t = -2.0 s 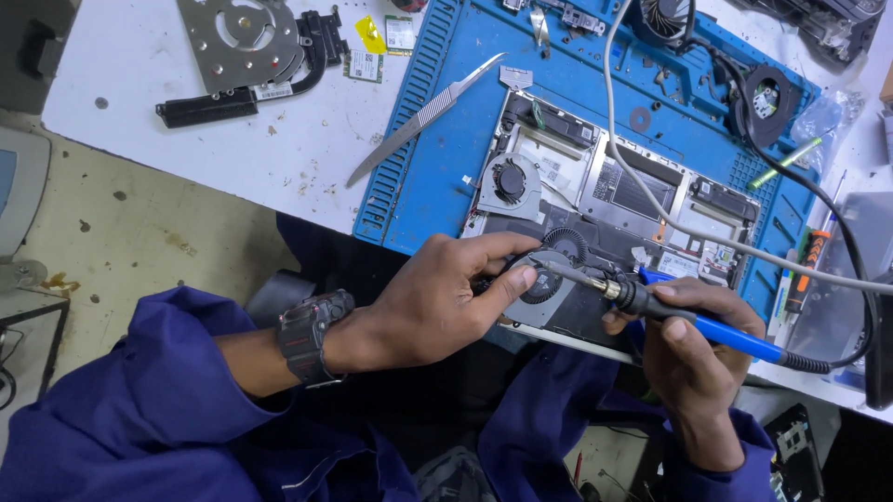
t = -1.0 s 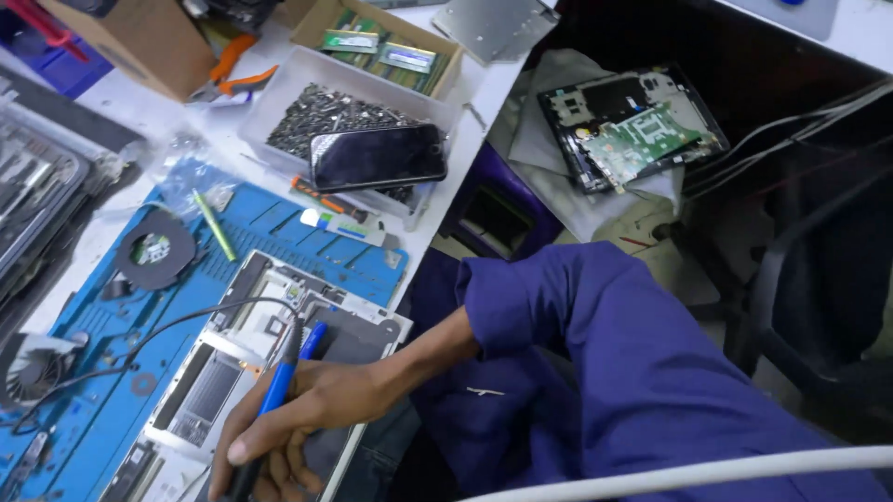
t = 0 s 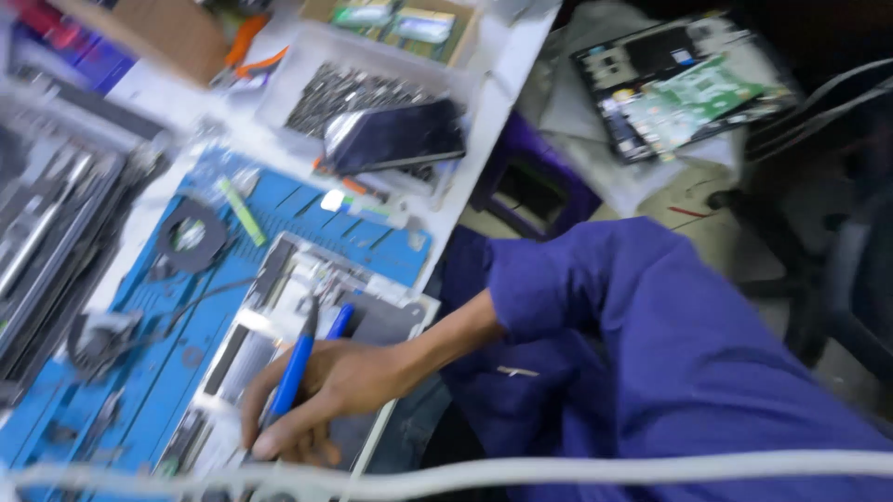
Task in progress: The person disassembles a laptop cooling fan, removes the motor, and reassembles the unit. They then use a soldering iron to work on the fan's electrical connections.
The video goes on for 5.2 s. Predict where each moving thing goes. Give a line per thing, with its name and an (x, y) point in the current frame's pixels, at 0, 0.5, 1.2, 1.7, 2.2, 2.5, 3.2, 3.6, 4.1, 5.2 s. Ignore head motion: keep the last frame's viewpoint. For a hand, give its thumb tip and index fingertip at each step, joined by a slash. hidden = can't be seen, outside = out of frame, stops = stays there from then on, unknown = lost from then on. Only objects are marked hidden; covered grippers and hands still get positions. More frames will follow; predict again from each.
blue soldering iron with black grip: (289, 383) (282, 408) (239, 473) outside outside outside outside outside outside outside
left hand: (314, 461)/(290, 423) outside outside outside/(389, 488) outside outside outside outside outside outside
right hand: (272, 433)/(248, 440) (269, 456)/(258, 446) (266, 492)/(224, 495) outside outside outside outside outside outside outside

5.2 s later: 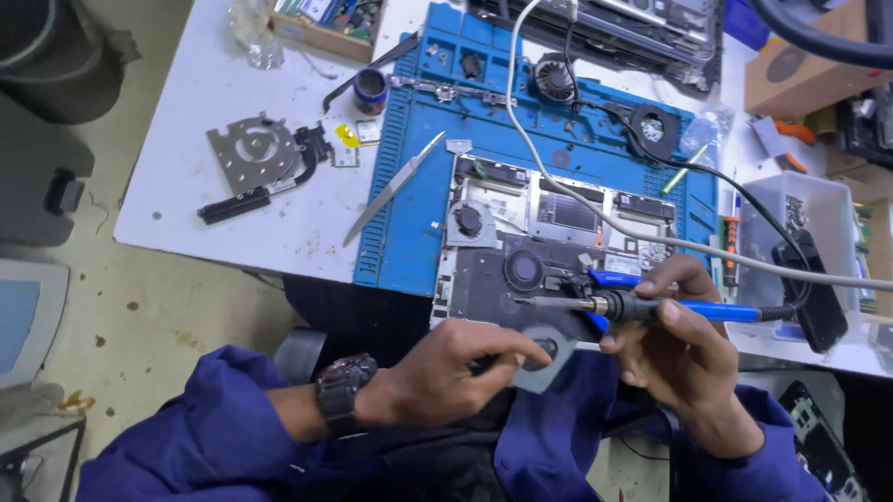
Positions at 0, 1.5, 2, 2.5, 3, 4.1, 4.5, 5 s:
blue soldering iron with black grip: (656, 308) (693, 305) (691, 310) (656, 306) (641, 296) (631, 313) (631, 315) (647, 298)
grey laptop cooling fan: (541, 354) (511, 282) (564, 285) stops
left hand: (515, 358)/(545, 359) (509, 264)/(510, 251) (599, 293)/(607, 269) (610, 319)/(619, 282) (595, 303)/(603, 271) (623, 294)/(652, 289) (640, 322)/(651, 301) (602, 291)/(615, 259)
right hand: (661, 305)/(648, 296) (683, 302)/(657, 293) (673, 307)/(653, 296) (645, 306)/(643, 294) (668, 293)/(657, 289) (637, 337)/(653, 326) (637, 340)/(654, 328) (672, 319)/(675, 308)

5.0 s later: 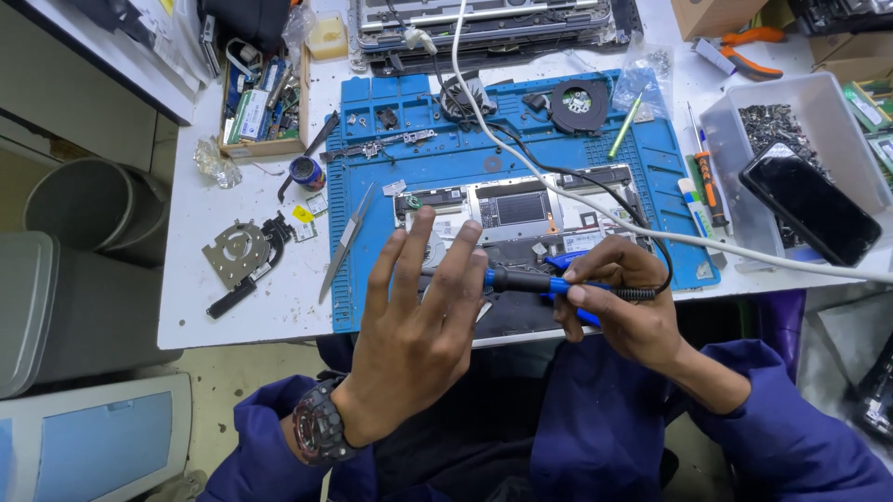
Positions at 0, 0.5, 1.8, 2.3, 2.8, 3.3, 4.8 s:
blue soldering iron with black grip: (533, 283) (530, 288) (529, 289) (541, 299) (566, 286) (546, 324) (567, 283)
left hand: (477, 291)/(484, 258) (475, 281)/(480, 255) (487, 279)/(487, 254) (505, 291)/(502, 278) (531, 354)/(508, 307) (516, 345)/(507, 310) (507, 274)/(529, 248)
right hand: (572, 295)/(576, 283) (564, 299)/(573, 290) (563, 296)/(571, 288) (566, 312)/(554, 284) (590, 296)/(574, 279) (578, 321)/(555, 311) (567, 286)/(564, 276)

